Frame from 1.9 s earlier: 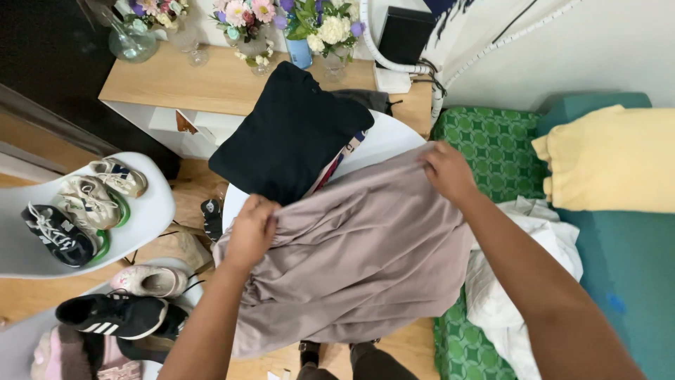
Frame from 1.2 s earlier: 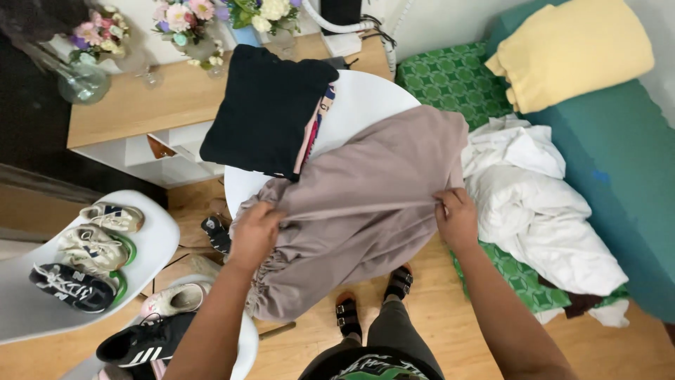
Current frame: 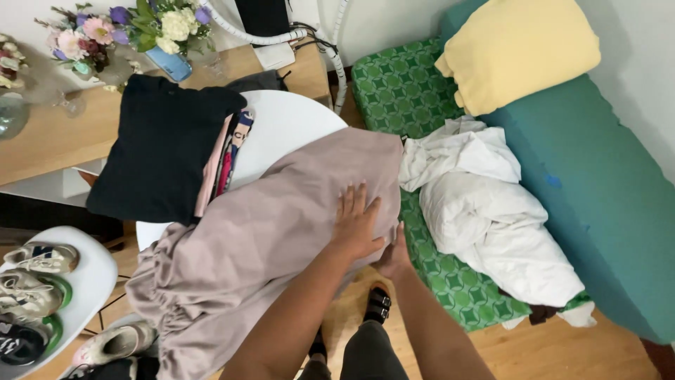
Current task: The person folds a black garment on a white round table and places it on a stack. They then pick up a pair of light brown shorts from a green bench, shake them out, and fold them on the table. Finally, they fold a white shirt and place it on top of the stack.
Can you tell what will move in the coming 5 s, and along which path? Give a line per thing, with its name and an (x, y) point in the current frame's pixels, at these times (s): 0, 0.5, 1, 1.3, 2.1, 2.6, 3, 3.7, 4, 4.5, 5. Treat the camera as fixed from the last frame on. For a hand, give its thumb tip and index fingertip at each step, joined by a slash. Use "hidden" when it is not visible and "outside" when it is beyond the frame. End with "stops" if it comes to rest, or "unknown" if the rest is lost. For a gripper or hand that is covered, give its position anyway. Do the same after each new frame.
light brown garment: (280, 232) (274, 230) (300, 213) (261, 238) (235, 262) (264, 237) (273, 235) (304, 220) (325, 205) (298, 217) (287, 230)
left hand: (380, 241)/(376, 198) (375, 244)/(370, 199) (311, 169)/(322, 163) (229, 222)/(264, 205) (238, 263)/(190, 232) (280, 284)/(268, 234) (295, 264)/(272, 226) (357, 201)/(338, 177) (376, 185)/(360, 163) (236, 236)/(272, 220) (252, 245)/(217, 246)
right hand: (401, 223)/(376, 228) (409, 175)/(397, 170) (359, 199)/(347, 173) (328, 242)/(311, 235) (257, 250)/(267, 213) (295, 239)/(294, 207) (353, 197)/(374, 183) (389, 159)/(387, 155) (393, 155)/(396, 137) (283, 275)/(276, 243) (264, 315)/(250, 280)

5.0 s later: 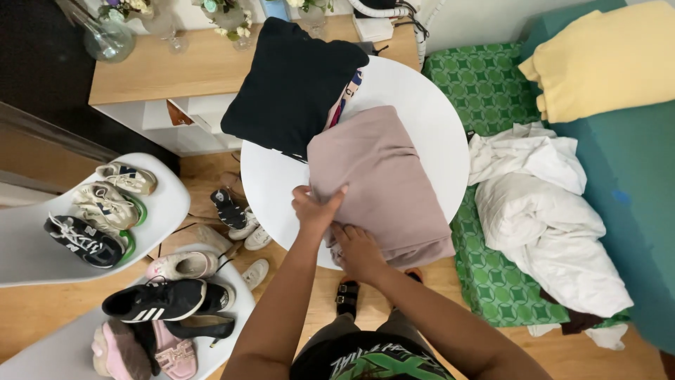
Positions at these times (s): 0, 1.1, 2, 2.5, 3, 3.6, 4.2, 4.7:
light brown garment: (378, 185) (363, 189) (366, 188) (368, 183) (375, 184) (373, 176) (385, 173) (400, 145)
left hand: (345, 191)/(306, 188) (328, 201)/(311, 192) (352, 197)/(308, 205) (352, 191)/(320, 206) (351, 192)/(328, 189) (332, 181)/(318, 168) (361, 192)/(344, 189) (374, 168)/(341, 158)
right hand: (341, 257)/(335, 223) (400, 225)/(402, 211) (423, 224)/(426, 227) (397, 205)/(401, 211) (410, 220)/(407, 210) (437, 206)/(456, 205) (422, 203)/(425, 193) (434, 183)/(444, 172)

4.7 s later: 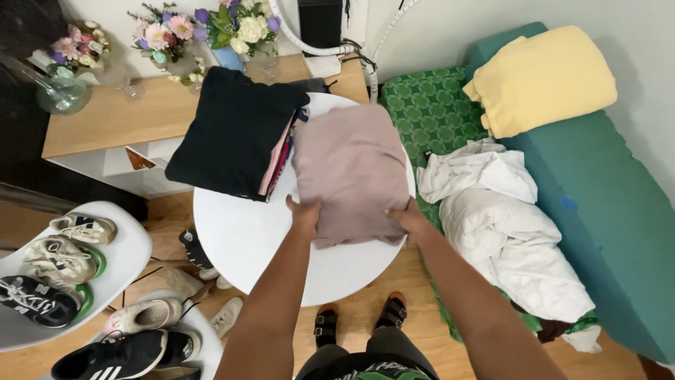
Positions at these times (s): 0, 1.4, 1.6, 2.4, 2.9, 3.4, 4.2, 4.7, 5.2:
light brown garment: (351, 174) (325, 169) stops
white cloth: (477, 171) (477, 171) (477, 171) (477, 171) (477, 171) (476, 185) (506, 177) (582, 169) (542, 184)
left hand: (323, 200)/(294, 192) (430, 184)/(444, 168) (448, 186)/(458, 165) (467, 193)/(469, 171) (461, 195)/(461, 176) (460, 200)/(458, 183) (481, 173)/(478, 190) (545, 167)/(559, 165) (517, 164)/(535, 165)
right hand: (385, 208)/(396, 196) (482, 217)/(487, 214) (499, 212)/(506, 206) (502, 190)/(506, 188) (482, 185)/(503, 168) (480, 201)/(487, 191) (538, 195)/(545, 182) (617, 201)/(600, 187) (559, 197)/(561, 188)

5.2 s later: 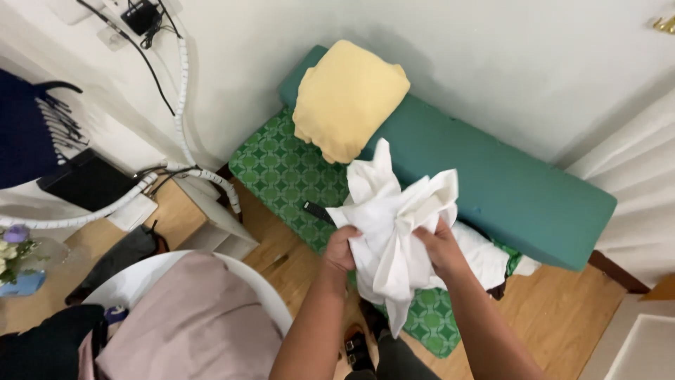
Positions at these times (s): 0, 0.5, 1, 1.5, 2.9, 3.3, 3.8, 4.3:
white cloth: (395, 227) (472, 196) (478, 232) (479, 264) (458, 284) (432, 364) outside outside
left hand: (360, 232)/(378, 213) (344, 203)/(338, 200) (414, 185)/(411, 172) (473, 171)/(474, 148) (367, 285)/(363, 252) (399, 342)/(366, 279) outside/(156, 355) outside
right hand: (416, 230)/(414, 215) (545, 198)/(551, 180) (528, 197)/(532, 197) (496, 223)/(493, 193) (597, 168)/(588, 186) (418, 270)/(403, 273) outside/(253, 371) (288, 360)/(281, 354)

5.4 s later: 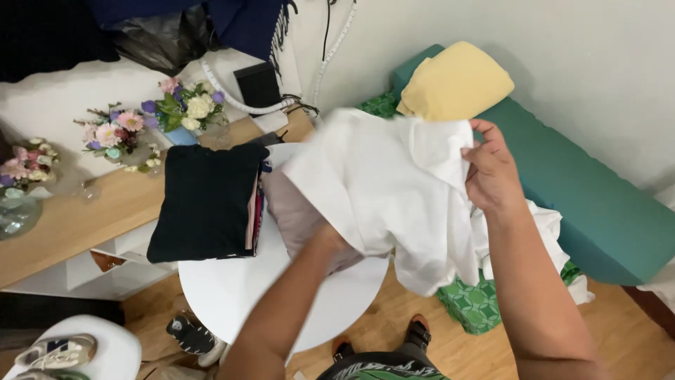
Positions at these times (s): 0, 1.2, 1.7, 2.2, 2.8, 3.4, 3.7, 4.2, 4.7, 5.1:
white cloth: (385, 190) (357, 191) (366, 176) (367, 206) (392, 212) (459, 157) (529, 151) (539, 173) (508, 181) (481, 163)
left hand: (328, 169)/(340, 150) (236, 143)/(284, 140) (245, 124)/(252, 121) (257, 180)/(260, 178) (269, 178)/(277, 178) (337, 92)/(337, 93) (380, 88)/(375, 89) (415, 126)/(404, 105) (485, 172)/(481, 130) (496, 178)/(500, 127)
right hand: (463, 150)/(467, 123) (503, 136)/(493, 138) (548, 105)/(531, 102) (490, 168)/(500, 144) (548, 188)/(562, 171) (659, 139)/(668, 137) outside outside (546, 137)/(552, 135) (497, 147)/(502, 123)

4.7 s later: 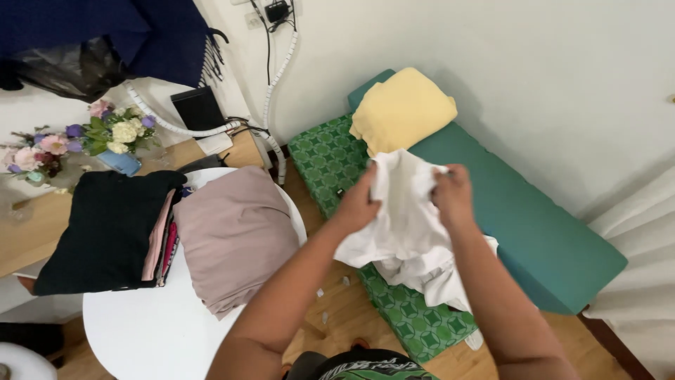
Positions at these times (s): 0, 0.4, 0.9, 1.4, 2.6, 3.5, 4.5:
white cloth: (401, 211) (351, 197) (294, 223) (251, 217) (221, 228) (235, 219) (209, 211)
left hand: (378, 202)/(372, 162) (361, 211)/(361, 164) (248, 215)/(234, 169) (183, 188)/(185, 174) (210, 277)/(212, 268) (197, 200)/(201, 188) (194, 237)/(194, 227)
right hand: (437, 170)/(442, 169) (367, 182)/(371, 159) (310, 179)/(304, 158) (284, 128)/(284, 114) (280, 261)/(268, 247) (228, 283)/(205, 272) (251, 252)/(250, 232)

